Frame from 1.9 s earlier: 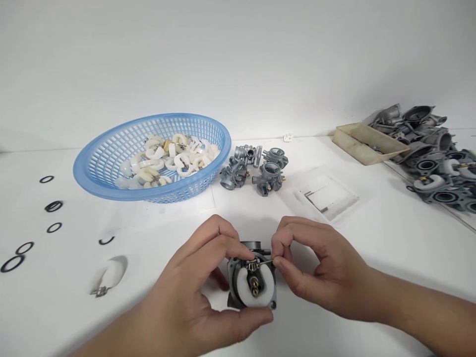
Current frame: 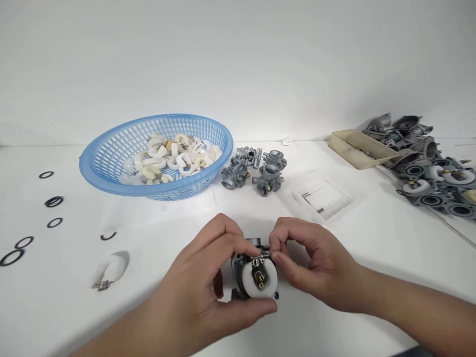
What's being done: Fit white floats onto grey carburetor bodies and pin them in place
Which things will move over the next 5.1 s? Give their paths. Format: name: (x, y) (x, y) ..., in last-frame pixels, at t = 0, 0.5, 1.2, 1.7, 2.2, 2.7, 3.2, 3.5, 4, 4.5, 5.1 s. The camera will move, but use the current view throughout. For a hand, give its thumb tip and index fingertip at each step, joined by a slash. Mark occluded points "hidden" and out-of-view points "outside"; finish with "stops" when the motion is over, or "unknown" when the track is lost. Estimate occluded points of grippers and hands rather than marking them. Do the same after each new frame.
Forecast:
left hand: (265, 302)/(260, 260) (260, 295)/(262, 259) (253, 289)/(260, 257) (252, 288)/(261, 258) (249, 289)/(266, 252) (256, 286)/(261, 255) (257, 290)/(260, 260) (259, 287)/(262, 258) (255, 280)/(261, 254) (257, 284)/(256, 255) (259, 289)/(256, 254)

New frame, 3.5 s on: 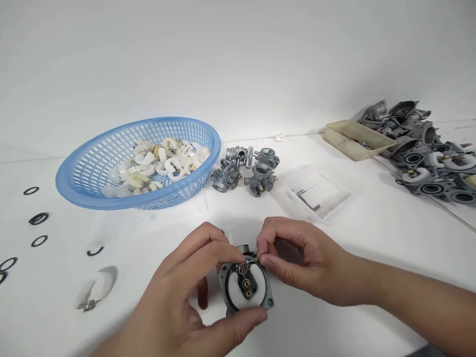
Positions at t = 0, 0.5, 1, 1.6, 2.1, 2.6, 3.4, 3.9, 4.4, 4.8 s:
left hand: (250, 298)/(250, 268) (245, 291)/(249, 264) (247, 295)/(245, 265) (250, 300)/(245, 263) (259, 309)/(242, 267) (253, 304)/(244, 265) unknown
right hand: (260, 264)/(266, 264) (258, 263)/(264, 268) (255, 261)/(265, 267) (261, 257)/(268, 265) (260, 256)/(269, 264) (263, 260)/(269, 265) (267, 269)/(271, 265) (267, 272)/(272, 267) (265, 272)/(270, 268) (259, 267)/(263, 268)

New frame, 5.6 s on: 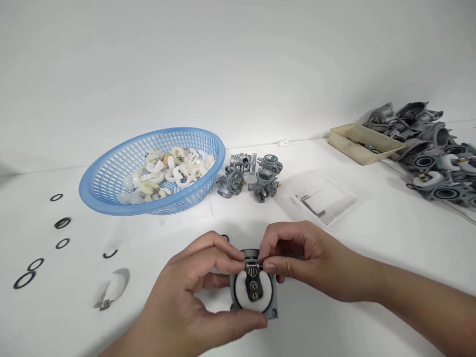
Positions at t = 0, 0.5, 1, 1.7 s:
right hand: (261, 281)/(263, 268) (264, 288)/(265, 269) (263, 295)/(263, 270) (266, 282)/(261, 263)

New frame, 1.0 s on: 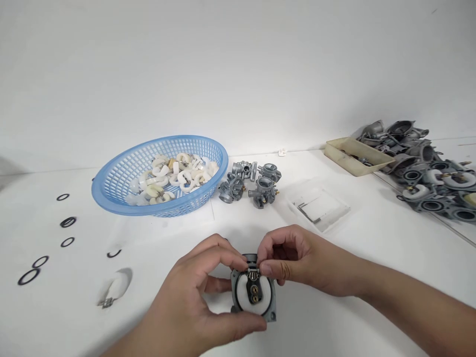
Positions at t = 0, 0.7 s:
right hand: (263, 290)/(262, 271) (265, 278)/(260, 264)

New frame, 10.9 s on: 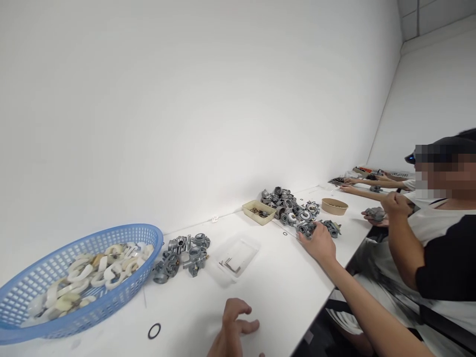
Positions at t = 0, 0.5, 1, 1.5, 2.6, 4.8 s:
right hand: (301, 231)/(313, 222) (289, 255)/(289, 246) outside/(221, 330) outside/(220, 345) outside/(208, 340) unknown

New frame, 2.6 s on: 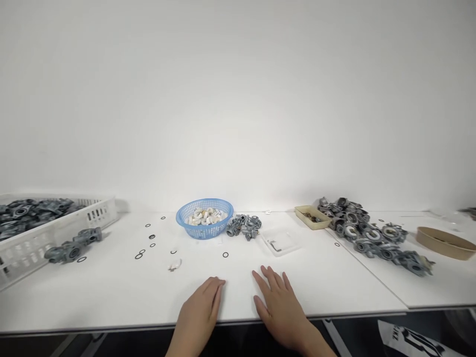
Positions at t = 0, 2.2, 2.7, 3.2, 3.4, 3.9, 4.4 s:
bare grey carburetor body: (250, 231) hidden (238, 253) (234, 254) (236, 252) (241, 256) (241, 256)
bunch of grey carburetor bodies: (73, 247) (82, 238) (110, 222) (146, 201) (223, 215) (253, 221) (252, 225)
left hand: (218, 288)/(226, 286) (99, 234)/(77, 238) unknown

